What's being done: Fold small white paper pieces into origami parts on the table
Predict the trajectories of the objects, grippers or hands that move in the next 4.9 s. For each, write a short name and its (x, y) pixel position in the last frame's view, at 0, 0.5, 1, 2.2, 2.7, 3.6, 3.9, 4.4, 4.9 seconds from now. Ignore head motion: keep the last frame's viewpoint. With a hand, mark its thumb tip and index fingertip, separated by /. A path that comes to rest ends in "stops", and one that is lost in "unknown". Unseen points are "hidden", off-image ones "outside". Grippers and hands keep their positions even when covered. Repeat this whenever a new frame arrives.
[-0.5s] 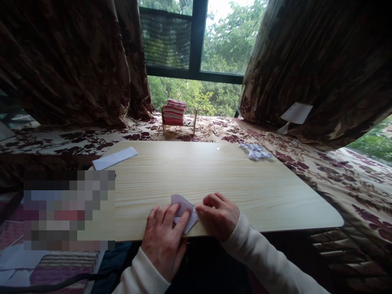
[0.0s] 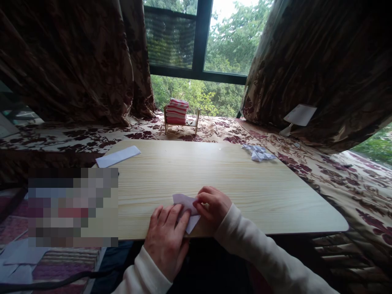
left hand: (184, 234)/(191, 212) (184, 234)/(191, 210) (185, 233)/(193, 208) (179, 207)/(180, 205) (177, 210)/(182, 205) (178, 202)/(178, 202) (181, 211)/(183, 210) (185, 201)/(180, 206) (174, 210)/(177, 210)
right hand: (196, 202)/(196, 207) (203, 210)/(193, 211) (200, 213)/(193, 211) stops

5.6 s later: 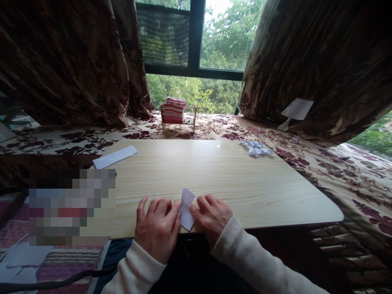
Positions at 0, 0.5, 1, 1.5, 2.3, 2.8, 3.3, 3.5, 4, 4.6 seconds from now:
white folded origami paper: (187, 209) (188, 211) (187, 209) (183, 209) (177, 207) (172, 207) (174, 207) stops
left hand: (178, 213)/(182, 204) (180, 215)/(185, 206) (178, 210)/(180, 208) (173, 208)/(176, 206) (168, 199)/(165, 206) (163, 201)/(159, 208) (163, 202)/(164, 208) (167, 205)/(170, 210) (168, 220)/(173, 209) (167, 222)/(171, 213)
right hand: (195, 211)/(191, 206) (194, 211)/(194, 211) (194, 211)/(190, 205) (187, 216)/(181, 210) (183, 214)/(178, 205) (182, 213)/(175, 204) (179, 221)/(172, 210) (179, 220)/(173, 209) (177, 220)/(175, 212) (181, 223)/(173, 210)

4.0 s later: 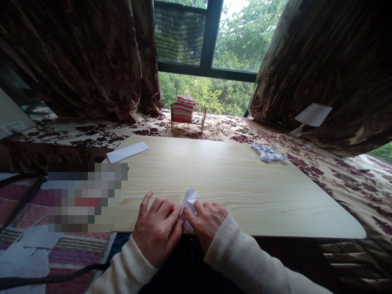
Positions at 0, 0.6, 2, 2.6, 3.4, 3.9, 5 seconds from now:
right hand: (189, 219)/(186, 211) (193, 222)/(185, 208) (199, 215)/(189, 211) (200, 220)/(187, 209) (199, 219)/(188, 210) (202, 218)/(191, 211) (207, 218)/(188, 198)

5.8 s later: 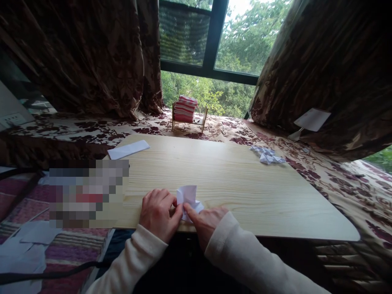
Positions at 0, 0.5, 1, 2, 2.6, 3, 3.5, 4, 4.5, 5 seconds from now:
left hand: (179, 202)/(176, 209) (178, 202)/(175, 206) (176, 199)/(174, 204) (176, 210)/(172, 210) (176, 211)/(172, 210) (176, 212)/(171, 210) (176, 212)/(174, 212) (177, 202)/(181, 198) (179, 203)/(182, 198) (181, 207)/(185, 197)
right hand: (197, 230)/(186, 206) (192, 223)/(185, 205) (191, 218)/(185, 203) (184, 218)/(183, 214) (188, 221)/(182, 212) (188, 213)/(185, 206) (190, 219)/(183, 210) (192, 217)/(187, 202) (190, 210)/(188, 201) (189, 212)/(184, 200)

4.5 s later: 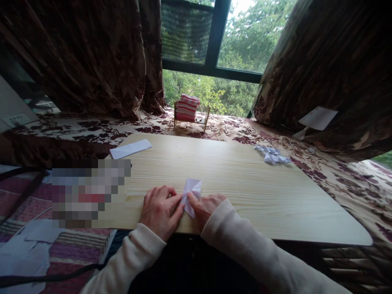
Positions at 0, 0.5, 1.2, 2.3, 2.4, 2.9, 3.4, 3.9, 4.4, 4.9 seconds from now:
white folded origami paper: (191, 197) (194, 198) (194, 200) (196, 203) stops
left hand: (183, 204)/(185, 199) (184, 208)/(188, 198) (186, 209)/(190, 197) (187, 214)/(195, 204) (187, 215)/(194, 206) (187, 215)/(192, 208) (186, 216)/(192, 206) (189, 213)/(191, 201) (194, 212)/(195, 200) (193, 205)/(196, 200)
right hand: (194, 211)/(192, 202) (193, 214)/(187, 201) (202, 219)/(194, 202) (203, 216)/(196, 206) (203, 219)/(194, 205) (208, 229)/(194, 209) (214, 205)/(200, 201) (209, 210)/(193, 202) (212, 206)/(201, 203) (211, 210)/(196, 201)

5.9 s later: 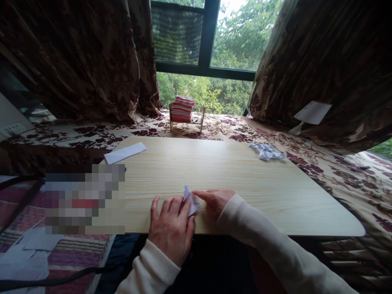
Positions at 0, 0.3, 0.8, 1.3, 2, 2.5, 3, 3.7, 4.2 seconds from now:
white folded origami paper: (190, 202) (190, 201) (188, 204) (187, 205) (187, 205) (185, 202) (181, 204) (184, 207) (186, 209)
left hand: (192, 216)/(194, 202) (192, 215)/(195, 198) (183, 220)/(192, 206) (185, 220)/(193, 207) (187, 203)/(184, 201) (184, 197)/(183, 204) (185, 195)/(185, 199) (180, 221)/(186, 210) (182, 220)/(188, 209)
right hand: (207, 206)/(192, 194) (202, 209)/(193, 195) (199, 197)/(191, 188) (189, 192)/(188, 195) (194, 209)/(194, 205) (197, 208)/(189, 203) (195, 213)/(189, 207) (200, 215)/(188, 207) (201, 212)/(189, 205)

